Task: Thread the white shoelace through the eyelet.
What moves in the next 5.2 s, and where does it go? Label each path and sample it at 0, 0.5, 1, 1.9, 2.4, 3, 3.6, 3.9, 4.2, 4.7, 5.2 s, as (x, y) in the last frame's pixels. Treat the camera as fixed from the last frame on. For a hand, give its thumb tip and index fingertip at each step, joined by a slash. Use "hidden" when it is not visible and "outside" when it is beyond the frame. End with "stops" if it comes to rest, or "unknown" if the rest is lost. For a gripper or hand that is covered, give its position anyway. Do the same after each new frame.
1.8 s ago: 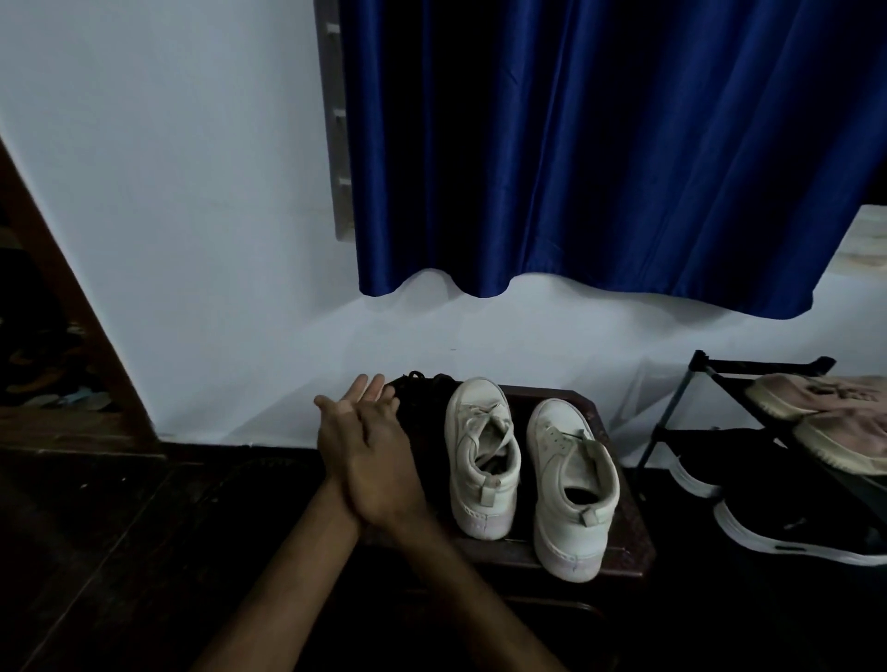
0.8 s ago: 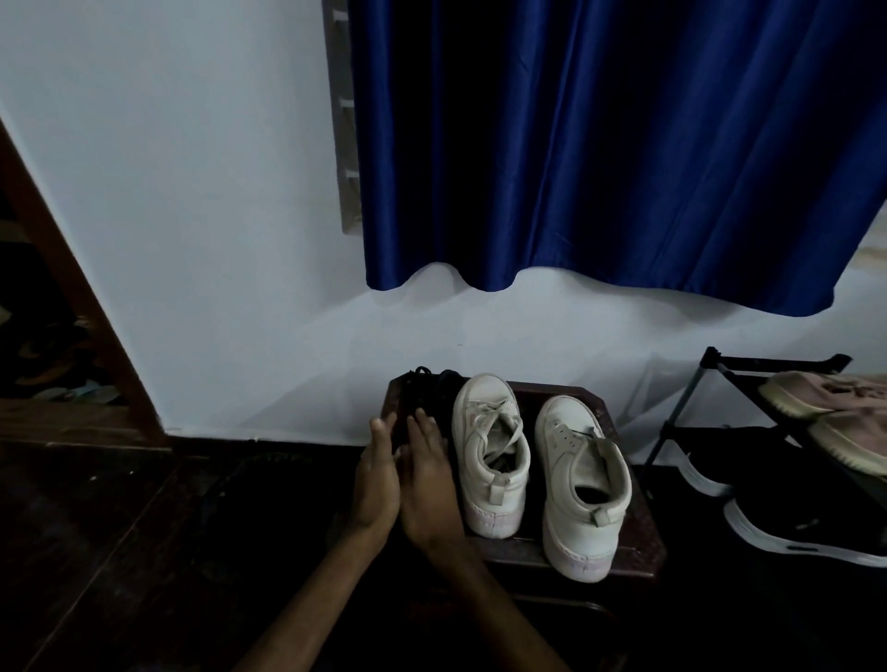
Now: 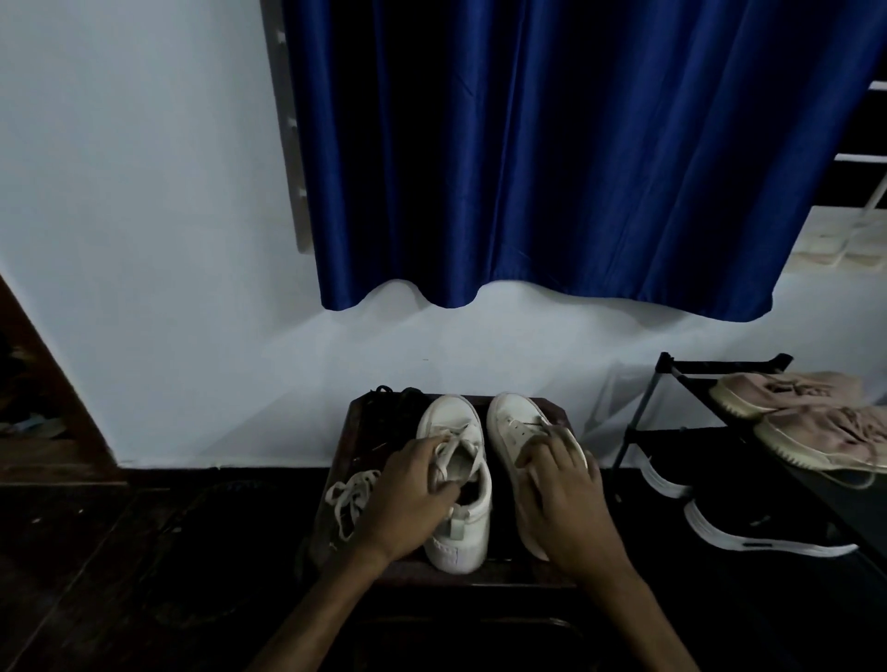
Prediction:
white shoelace: (453, 443) (460, 451) (465, 446) (466, 445) (463, 446) (439, 444) (451, 455) (455, 452) (472, 444) (452, 445) (451, 449)
left hand: (457, 483)/(454, 440) (461, 469)/(458, 457) (353, 328)/(376, 372) (463, 459)/(444, 449) (442, 451)/(433, 445) (441, 467)/(432, 459) (469, 473)/(458, 449) (469, 470)/(460, 447) (468, 473)/(464, 448) (467, 472)/(461, 443) (468, 469)/(461, 440)
right hand: (524, 477)/(521, 469) (474, 487)/(475, 475) (585, 309)/(588, 349) (508, 411)/(521, 397) (503, 416)/(495, 421) (461, 459)/(461, 457) (461, 456)/(493, 459) (471, 468)/(470, 455) (499, 407)/(500, 410) (472, 454)/(477, 449) (467, 464)/(460, 449)

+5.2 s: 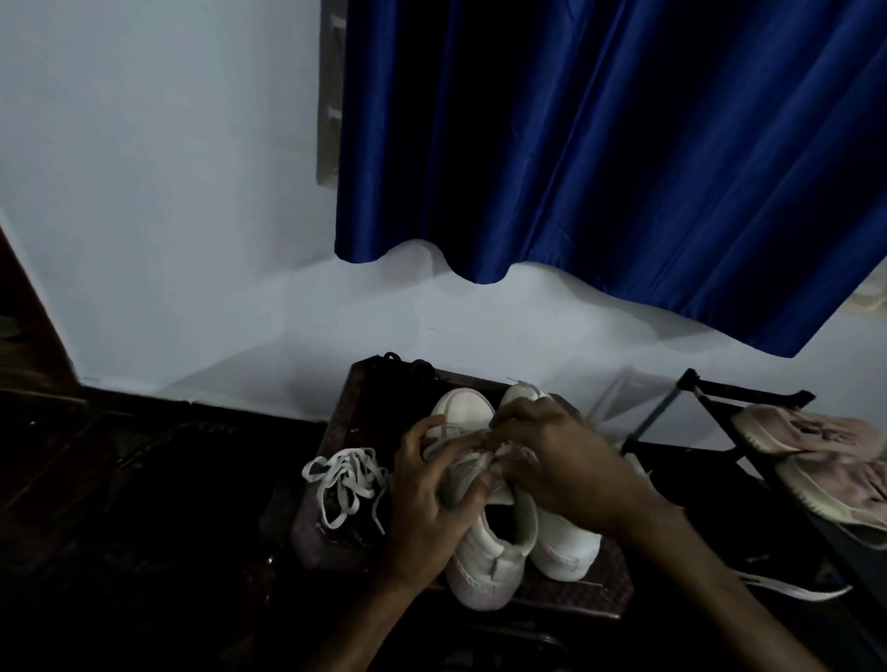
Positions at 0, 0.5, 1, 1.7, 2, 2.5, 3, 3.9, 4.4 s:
white shoelace: (475, 446) (482, 447) (478, 449) (474, 447) (528, 446) (516, 433) (528, 437) (535, 447) (531, 447)
left hand: (490, 471)/(486, 437) (490, 474)/(487, 441) (488, 476)/(464, 433) (485, 474)/(467, 440) (483, 475)/(467, 443) (486, 476)/(494, 433) (497, 455)/(509, 456) (522, 428)/(493, 449) (533, 450)/(514, 431)
right hand: (491, 466)/(483, 446) (498, 457)/(490, 448) (498, 464)/(493, 452) (487, 462)/(491, 455) (606, 362)/(610, 369) (525, 390)/(531, 376) (512, 528)/(524, 510) (500, 520)/(521, 501) (504, 530)/(526, 510)

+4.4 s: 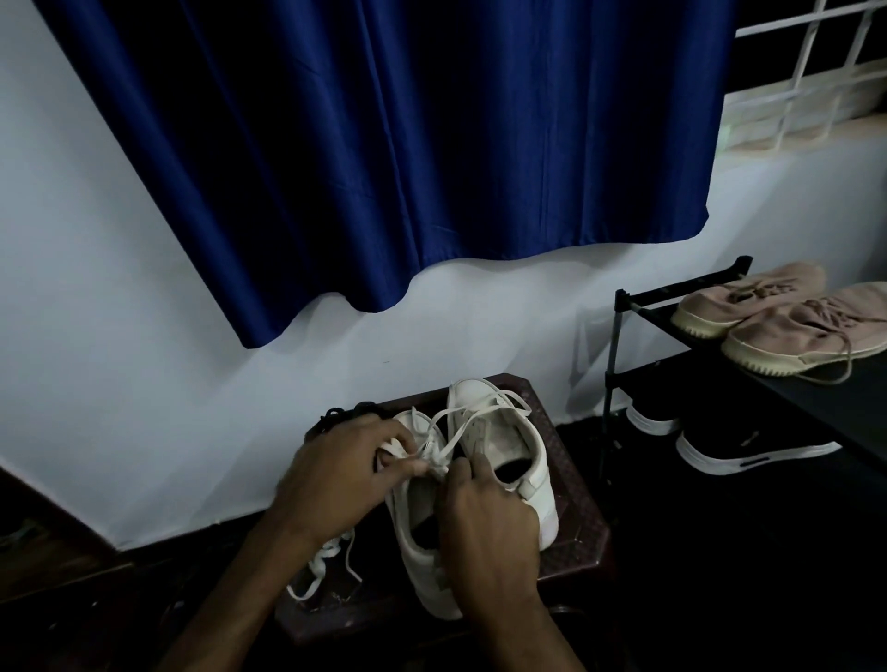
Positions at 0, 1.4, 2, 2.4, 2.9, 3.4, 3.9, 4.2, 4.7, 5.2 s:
white shoelace: (430, 452) (385, 477) (424, 440) (430, 438) (418, 453) (423, 450) (426, 445) (435, 451) (378, 447) (415, 463)
left hand: (430, 454)/(415, 442) (277, 442)/(276, 450) (418, 458)/(421, 436) (416, 453)/(420, 447) (385, 445)/(381, 447) (418, 447)/(390, 457) (421, 433)/(417, 432) (416, 460)/(430, 455) (296, 387)/(319, 388) (431, 446)/(417, 436)
right hand: (457, 532)/(460, 507) (462, 538)/(462, 509) (459, 519)/(460, 496) (433, 512)/(445, 491) (428, 546)/(441, 530) (434, 534)/(445, 512) (444, 532)/(453, 506) (434, 529)/(442, 513) (444, 529)/(444, 521) (443, 538)/(444, 518)

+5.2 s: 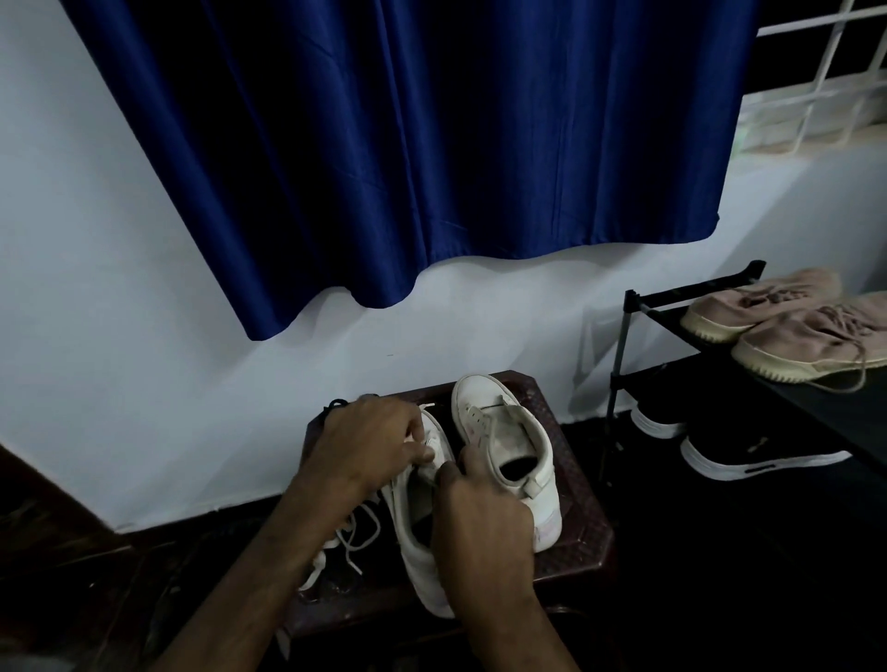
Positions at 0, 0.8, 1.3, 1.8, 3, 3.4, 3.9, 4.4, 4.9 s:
white shoelace: (420, 457) (424, 451) (402, 453) (407, 461) (355, 487) (379, 471) (395, 474) (392, 475) (414, 451)
left hand: (437, 441)/(423, 430) (448, 414)/(447, 421) (393, 416)/(390, 420) (425, 440)/(426, 439) (309, 471)/(300, 486) (367, 489)/(361, 482) (413, 491)/(411, 454) (415, 497)/(400, 454) (414, 497)/(397, 455)
right hand: (446, 534)/(449, 514) (443, 539)/(441, 507) (452, 532)/(449, 504) (454, 535)/(452, 503) (457, 506)/(463, 491) (456, 492)/(430, 462) (445, 477)/(432, 466) (395, 464)/(397, 469) (423, 397)/(417, 416)

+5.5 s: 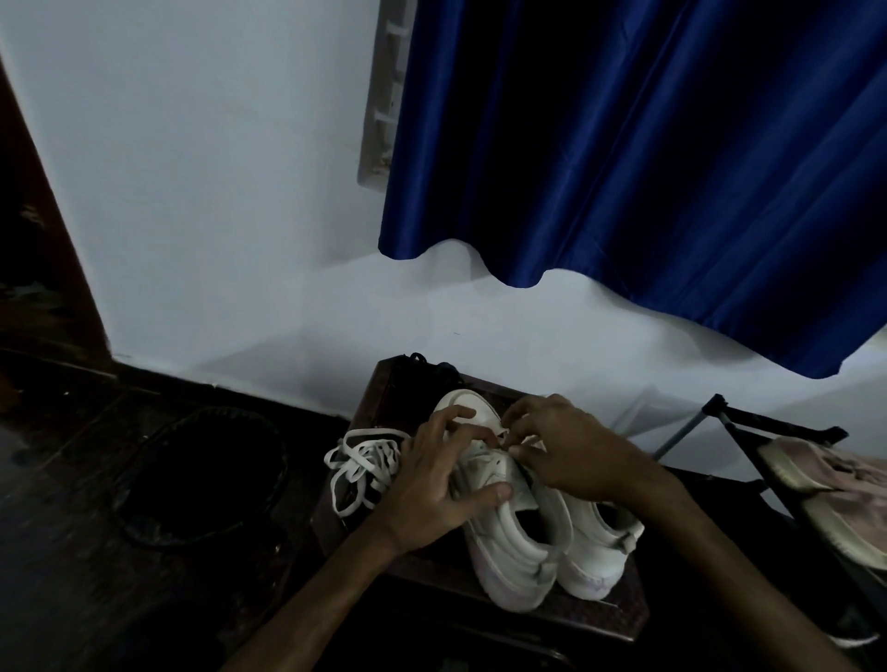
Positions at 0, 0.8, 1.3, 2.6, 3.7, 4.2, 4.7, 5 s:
white shoelace: (492, 454) (496, 450) (495, 449) (517, 446) (528, 445) (523, 451) (510, 446) (525, 451)
left hand: (509, 486)/(499, 433) (509, 485)/(498, 433) (511, 487)/(496, 436) (491, 464)/(491, 443) (507, 446)/(514, 448) (525, 443)/(496, 444) (524, 415)/(489, 412) (535, 449)/(519, 440)
right hand: (505, 446)/(499, 449) (515, 443)/(511, 444) (507, 449)/(498, 446) (532, 438)/(545, 451) (525, 540)/(541, 510) (526, 547)/(537, 513) (526, 547)/(540, 513) (523, 542)/(535, 508)

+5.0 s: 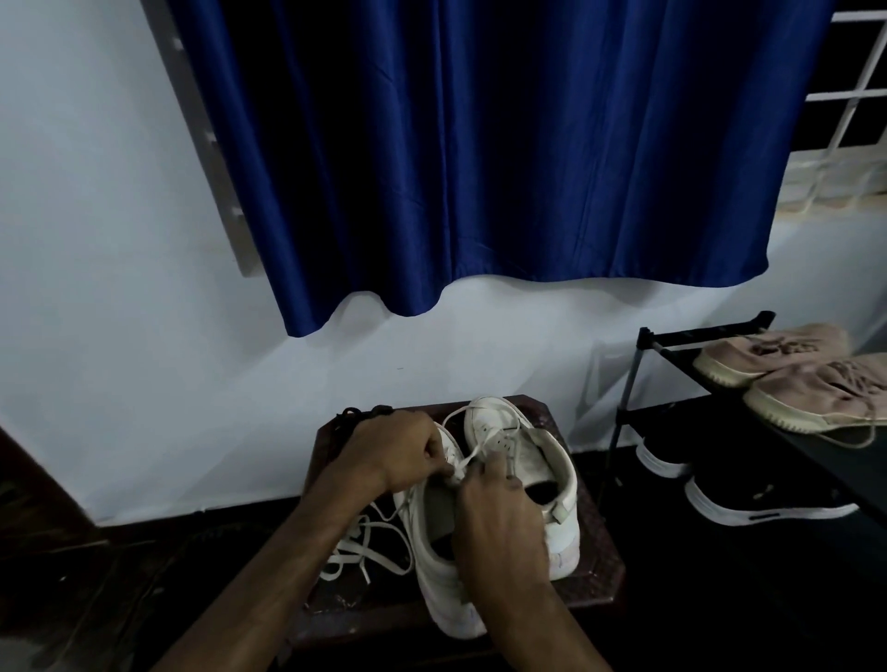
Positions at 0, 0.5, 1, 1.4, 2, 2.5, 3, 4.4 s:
white shoelace: (450, 464) (416, 450) (446, 468) (424, 469) (434, 472) (384, 455) (412, 475) (427, 453)
left hand: (456, 459)/(443, 456) (377, 389)/(372, 388) (447, 455)/(452, 453) (412, 426)/(422, 420) (435, 450)/(438, 452) (347, 425)/(352, 432) (379, 471)/(392, 453) (422, 498)/(418, 460)
right hand: (477, 550)/(475, 514) (478, 549)/(477, 516) (478, 548)/(477, 516) (480, 549)/(477, 520) (479, 552)/(474, 519) (483, 495)/(481, 477) (447, 488)/(445, 470) (446, 421)/(449, 429)

